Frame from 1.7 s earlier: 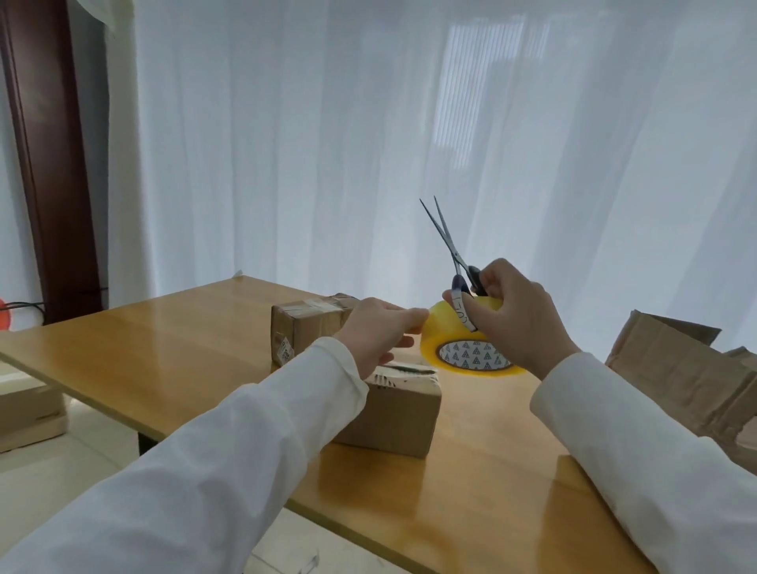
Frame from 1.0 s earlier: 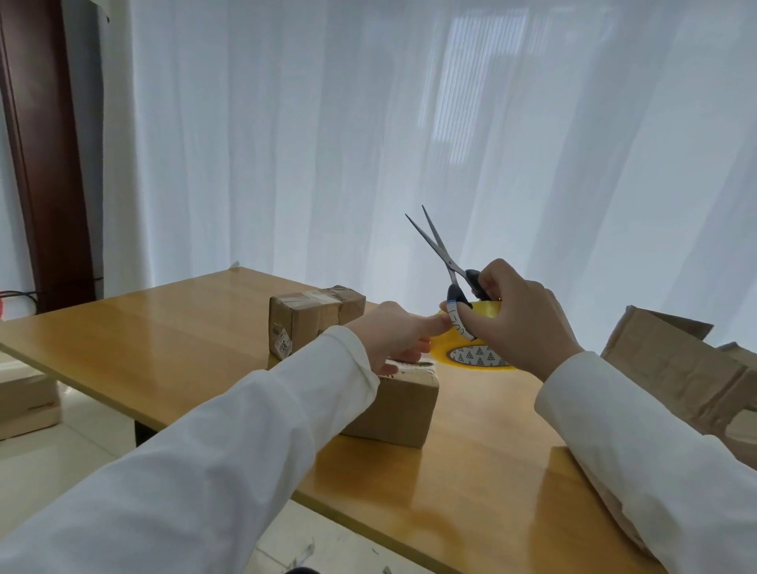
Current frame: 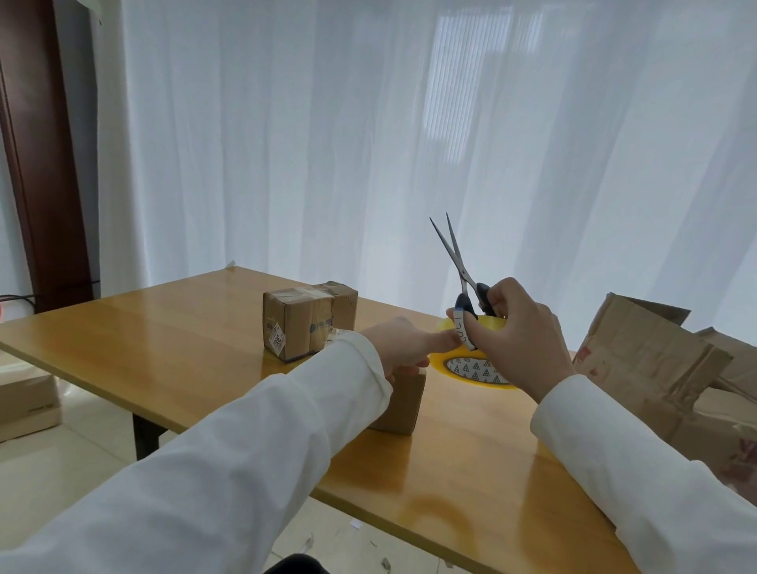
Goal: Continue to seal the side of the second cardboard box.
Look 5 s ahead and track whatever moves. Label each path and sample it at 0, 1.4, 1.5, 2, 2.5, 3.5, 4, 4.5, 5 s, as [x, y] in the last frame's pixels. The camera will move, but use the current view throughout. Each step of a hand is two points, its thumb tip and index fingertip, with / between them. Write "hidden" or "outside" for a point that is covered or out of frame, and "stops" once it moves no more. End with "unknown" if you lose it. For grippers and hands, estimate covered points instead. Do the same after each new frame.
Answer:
roll of yellowish packing tape: [473, 354] [476, 370] [479, 359] [472, 289] [438, 276] [434, 281] [429, 285] [424, 283] [421, 287]
black-handled scissors: [462, 273] [463, 296] [464, 288] [479, 227] [437, 226] [426, 221] [408, 228] stops
left hand: [462, 328]/[428, 351] [461, 342]/[432, 375] [460, 334]/[438, 363] [443, 296]/[431, 304] [405, 284]/[403, 288] [397, 269]/[394, 296] [414, 276]/[401, 296] [407, 284]/[394, 304] [411, 286]/[396, 307]
right hand: [453, 305]/[485, 306] [454, 323]/[483, 327] [457, 312]/[485, 315] [474, 256]/[490, 258] [431, 254]/[451, 250] [415, 241]/[440, 248] [409, 253]/[429, 248] [408, 256]/[426, 251] [403, 261]/[429, 257]

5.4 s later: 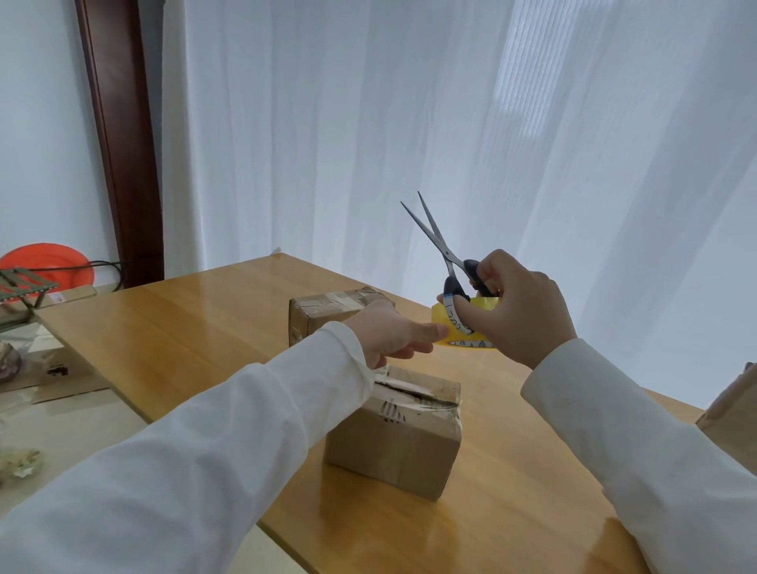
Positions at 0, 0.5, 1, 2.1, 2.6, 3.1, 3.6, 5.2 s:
roll of yellowish packing tape: [468, 324] [468, 324] [471, 315] [485, 316] [504, 340] [501, 355] [484, 355] hidden
black-handled scissors: [447, 254] [453, 253] [454, 244] [463, 250] [480, 264] [476, 269] [485, 259] hidden
left hand: [448, 322]/[424, 335] [445, 322]/[426, 334] [435, 317]/[424, 330] [449, 316]/[441, 324] [446, 318]/[450, 327] [443, 323]/[440, 339] [428, 310]/[428, 325] [317, 354]/[333, 373]
right hand: [445, 290]/[478, 283] [443, 290]/[481, 289] [449, 285]/[485, 277] [466, 285]/[492, 274] [474, 292]/[508, 298] [467, 287]/[499, 305] [471, 268]/[479, 306] unknown

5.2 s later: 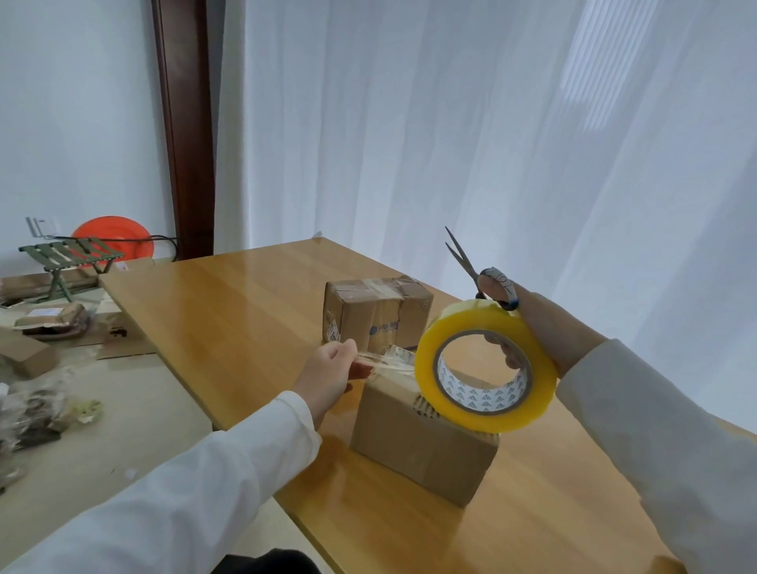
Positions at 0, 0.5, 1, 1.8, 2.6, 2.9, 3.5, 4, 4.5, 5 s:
roll of yellowish packing tape: hidden hidden [486, 369] [563, 463] [569, 471] [580, 477] [562, 494] stops
black-handled scissors: hidden hidden [486, 284] [525, 380] [540, 382] [534, 386] [574, 350] [541, 513] [515, 466] [559, 477]
small cardboard box with white labels: [421, 436] [421, 436] [421, 436] [434, 424] [453, 437] [450, 435] [439, 445] stops
left hand: [349, 340]/[363, 361] [362, 400]/[363, 410] [405, 351]/[398, 347] [437, 363]/[393, 341] [508, 449]/[493, 371] [506, 448]/[492, 372] [509, 448]/[494, 363] [508, 447]/[494, 362] [508, 449]/[494, 361] [514, 445]/[496, 363]

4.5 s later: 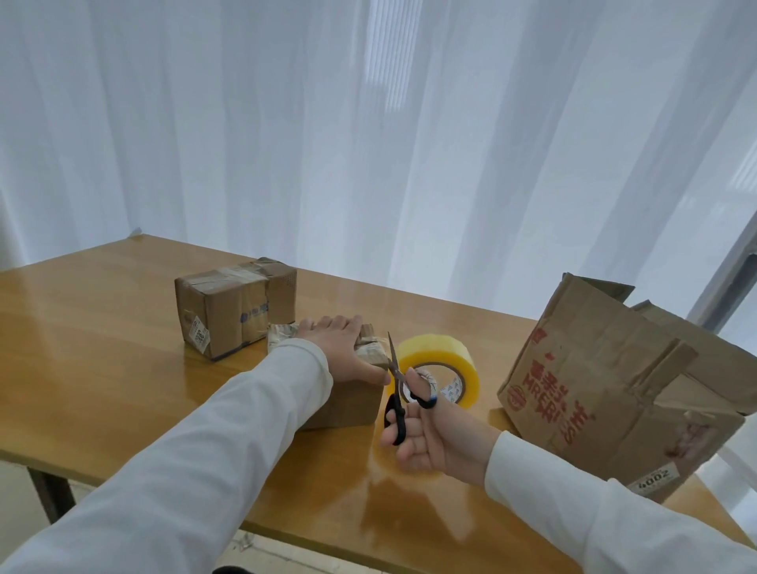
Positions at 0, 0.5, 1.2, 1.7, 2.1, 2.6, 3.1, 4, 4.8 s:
roll of yellowish packing tape: [434, 372] [434, 372] [434, 372] [434, 372] [434, 372] [441, 380] [444, 395] [304, 230] [338, 276]
black-handled scissors: [399, 379] [428, 371] [473, 370] [461, 409] [468, 397] [502, 395] [516, 382] [473, 419] [473, 419]
small cardboard box with white labels: [341, 386] [340, 387] [342, 385] [317, 374] [318, 374] [318, 374] [318, 374] [316, 380] [336, 380]
left hand: [389, 375]/[363, 312] [393, 369]/[365, 314] [396, 327]/[365, 324] [373, 342]/[353, 326] [396, 315]/[393, 296] [438, 388]/[433, 370] [445, 345]/[428, 347] [273, 124]/[265, 141] [318, 185]/[309, 195]
right hand: [400, 370]/[384, 422] [433, 342]/[437, 400] [472, 353]/[493, 407] [455, 396]/[483, 444] [463, 387]/[493, 430] [507, 391]/[543, 429] [501, 399]/[531, 419] [297, 391]/[323, 317] [362, 279]/[338, 283]

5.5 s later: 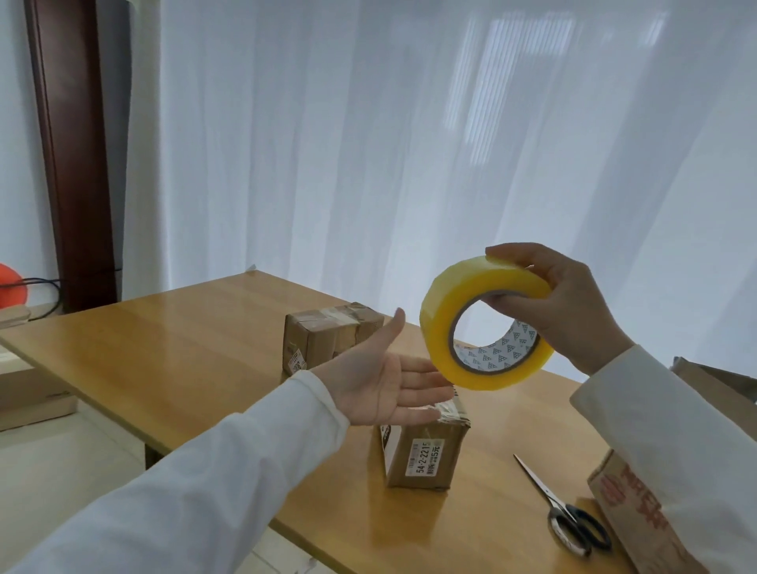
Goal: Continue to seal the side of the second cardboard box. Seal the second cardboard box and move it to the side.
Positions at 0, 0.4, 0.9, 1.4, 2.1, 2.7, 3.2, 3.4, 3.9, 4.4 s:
roll of yellowish packing tape: [488, 323] [475, 320] [465, 331] [464, 335] [488, 361] [461, 360] [469, 362] [477, 364] [477, 365] [470, 363]
small cardboard box with white labels: [423, 438] [423, 438] [423, 438] [423, 438] [423, 438] [417, 416] [426, 413] [437, 417] stops
left hand: [409, 312]/[449, 376] [427, 359]/[431, 368] [414, 358]/[437, 382] [425, 370]/[417, 377] [353, 366]/[351, 371] [354, 382]/[351, 394] [371, 411]/[371, 419] [383, 421]/[385, 423] [387, 426]/[392, 438] [441, 375]/[391, 387]
right hand: [479, 293]/[486, 251] [476, 290]/[481, 250] [466, 311]/[465, 267] [464, 316]/[457, 276] [463, 348]/[445, 319] [409, 342]/[412, 328] [415, 338]/[438, 335] [430, 339]/[448, 338] [429, 338]/[443, 335] [420, 336]/[436, 334]

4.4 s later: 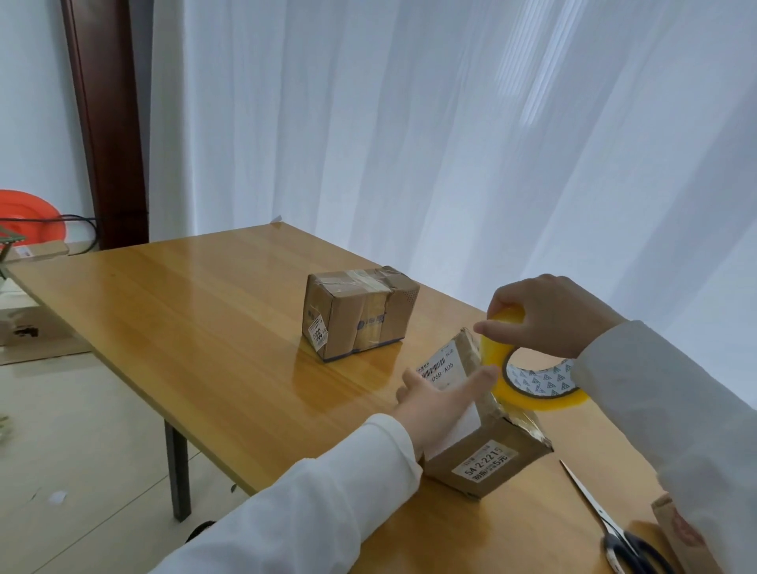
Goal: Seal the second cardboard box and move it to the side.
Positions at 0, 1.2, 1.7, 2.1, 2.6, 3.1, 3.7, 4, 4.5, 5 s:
roll of yellowish packing tape: [537, 360] [607, 419] [602, 456] [603, 493] [562, 478] [494, 355] [472, 349] [480, 356] [509, 447] [478, 428]
small cardboard box with white labels: [483, 420] [481, 418] [482, 423] [480, 428] [481, 408] [420, 394] [398, 398] [402, 401] [405, 393] [396, 379]
left hand: [492, 367]/[424, 369] [473, 386]/[428, 370] [473, 383]/[434, 377] [463, 387]/[426, 383] [518, 434]/[468, 364] [418, 356]/[392, 340] [379, 353]/[361, 343] [383, 353]/[374, 347] [370, 348]/[377, 366] [356, 337]/[363, 359]
right hand: [469, 317]/[488, 315] [541, 386]/[563, 369] [538, 414]/[554, 380] [539, 453]/[547, 409] [505, 438]/[527, 421] [498, 360]/[509, 343] [476, 338]/[489, 321] [476, 339]/[491, 328] [496, 421]/[507, 402] [474, 418]/[486, 381]

